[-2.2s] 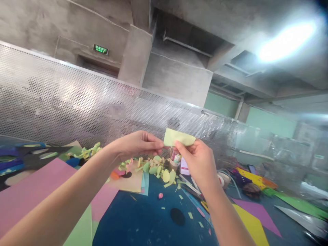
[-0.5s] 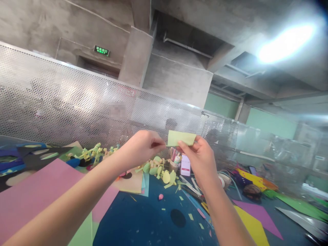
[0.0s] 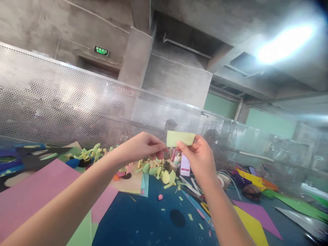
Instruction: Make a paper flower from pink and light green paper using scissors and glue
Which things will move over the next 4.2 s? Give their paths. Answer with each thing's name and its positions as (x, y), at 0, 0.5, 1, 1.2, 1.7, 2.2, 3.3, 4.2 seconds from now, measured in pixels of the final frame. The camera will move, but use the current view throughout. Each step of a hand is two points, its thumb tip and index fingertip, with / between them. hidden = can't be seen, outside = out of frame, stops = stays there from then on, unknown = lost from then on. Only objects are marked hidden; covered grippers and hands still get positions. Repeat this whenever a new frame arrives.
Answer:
small light green paper piece: (180, 139) (183, 138) (187, 137) (183, 138) (181, 140) (185, 141) (181, 142) (179, 143)
left hand: (167, 146)/(164, 159) (169, 146)/(169, 152) (172, 145)/(172, 148) (169, 140)/(167, 156) (166, 148)/(163, 159) (171, 147)/(171, 150) (170, 142)/(170, 155) (172, 160)/(171, 163)

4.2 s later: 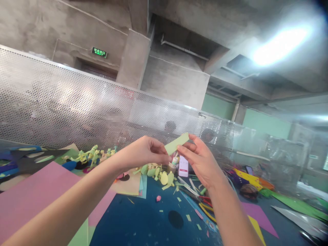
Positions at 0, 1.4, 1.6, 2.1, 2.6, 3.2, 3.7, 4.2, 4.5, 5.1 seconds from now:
small light green paper piece: (176, 144) (176, 153) (177, 153) (179, 154) (178, 150) (179, 151) (177, 151) (175, 153) stops
left hand: (170, 161)/(169, 164) (176, 158)/(177, 172) (175, 159)/(175, 170) (173, 163)/(175, 170) (175, 161)/(173, 165) (174, 160)/(170, 167) (174, 157)/(173, 168) (172, 163)/(169, 166) (172, 159)/(171, 170) (172, 162)/(167, 167)
right hand: (180, 145)/(182, 135) (179, 149)/(178, 137) (178, 147)/(176, 137) (181, 147)/(178, 137) (182, 145)/(181, 141) (184, 142)/(179, 145) (185, 141)/(181, 142) (182, 142)/(174, 145) (183, 142)/(176, 146) (180, 143)/(173, 144)

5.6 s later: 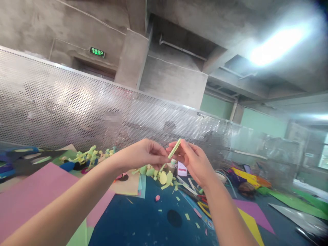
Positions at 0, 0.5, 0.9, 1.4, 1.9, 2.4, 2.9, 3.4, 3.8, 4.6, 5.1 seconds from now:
small light green paper piece: (173, 151) (173, 149) (171, 150) (172, 152) (171, 150) (169, 153) (168, 156) (167, 156) (169, 153) (160, 144) (163, 142)
left hand: (171, 160)/(168, 165) (169, 157)/(167, 163) (168, 162)/(167, 162) (170, 163)/(168, 166) (166, 160)/(164, 163) (166, 162)/(162, 168) (166, 164)/(167, 167) (162, 164)/(162, 165) (161, 161)/(163, 158) (160, 147)/(161, 148) (165, 146)/(164, 150)
right hand: (180, 141)/(171, 143) (175, 148)/(171, 142) (173, 148)/(169, 144) (173, 148)/(169, 147) (174, 153)/(166, 145) (174, 148)/(171, 149) (175, 146)/(171, 148) (171, 151)/(169, 152) (172, 150)/(172, 155) (164, 154)/(166, 155) (165, 154)/(166, 153)

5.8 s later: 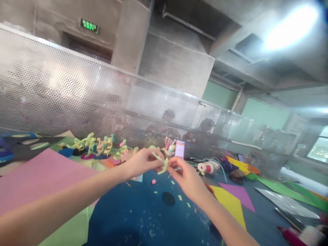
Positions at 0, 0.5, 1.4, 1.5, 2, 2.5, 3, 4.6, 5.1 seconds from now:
small light green paper piece: (161, 160) (151, 221) (154, 224) (154, 225) (153, 225) (152, 227) (152, 225) stops
left hand: (165, 164)/(165, 163) (157, 220)/(157, 218) (156, 225)/(156, 226) (156, 227)/(155, 227) (157, 230)/(156, 228) (157, 224)/(156, 231) (160, 221)/(159, 225) (158, 219)/(162, 217) (158, 220)/(162, 219)
right hand: (170, 166)/(168, 167) (165, 218)/(163, 223) (165, 210)/(163, 209) (164, 212)/(163, 214) (163, 213)/(163, 216) (163, 212)/(162, 216) (175, 200)/(170, 201) unknown

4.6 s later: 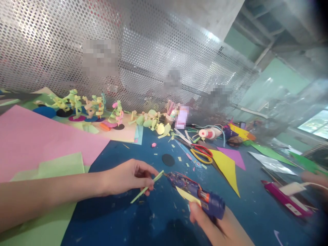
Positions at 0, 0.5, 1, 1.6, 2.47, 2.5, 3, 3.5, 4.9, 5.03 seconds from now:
small light green paper piece: (148, 187) (148, 187) (148, 186) (148, 186) (147, 187) (147, 187) (149, 192) (148, 193) (154, 180) (154, 180)
dark blue hot glue gun: hidden hidden (196, 191) (219, 191) stops
left hand: (156, 183)/(160, 180) (157, 184)/(161, 181) (157, 184)/(162, 181) (156, 182)/(160, 182) (153, 184)/(156, 186) (153, 184)/(156, 186) (157, 188)/(157, 190) (159, 188)/(158, 191) (158, 176)/(158, 187) (157, 177)/(159, 187)

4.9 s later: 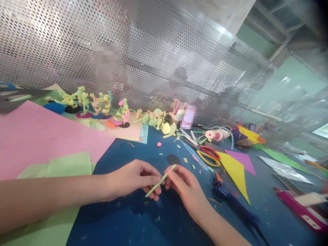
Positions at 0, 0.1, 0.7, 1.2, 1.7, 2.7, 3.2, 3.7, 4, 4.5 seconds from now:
small light green paper piece: (161, 181) (161, 182) (164, 181) (163, 188) (164, 179) (158, 169) (159, 172) stops
dark blue hot glue gun: (232, 200) (232, 200) (232, 200) (232, 200) (232, 194) (234, 183) (204, 193) (200, 189) (202, 191) (200, 195)
left hand: (165, 178)/(165, 188) (165, 178)/(166, 189) (165, 188)/(165, 192) (166, 191)/(165, 196) (165, 183)/(166, 188) (160, 171)/(158, 171) (162, 175)/(158, 174) stops
right hand: (169, 169)/(166, 176) (168, 170)/(167, 178) (168, 170)/(167, 178) (174, 166)/(169, 173) (199, 160)/(195, 161) (225, 196)/(215, 189) (194, 204)/(198, 227) (192, 201)/(184, 196) (193, 202)/(185, 198) (192, 207)/(185, 203)

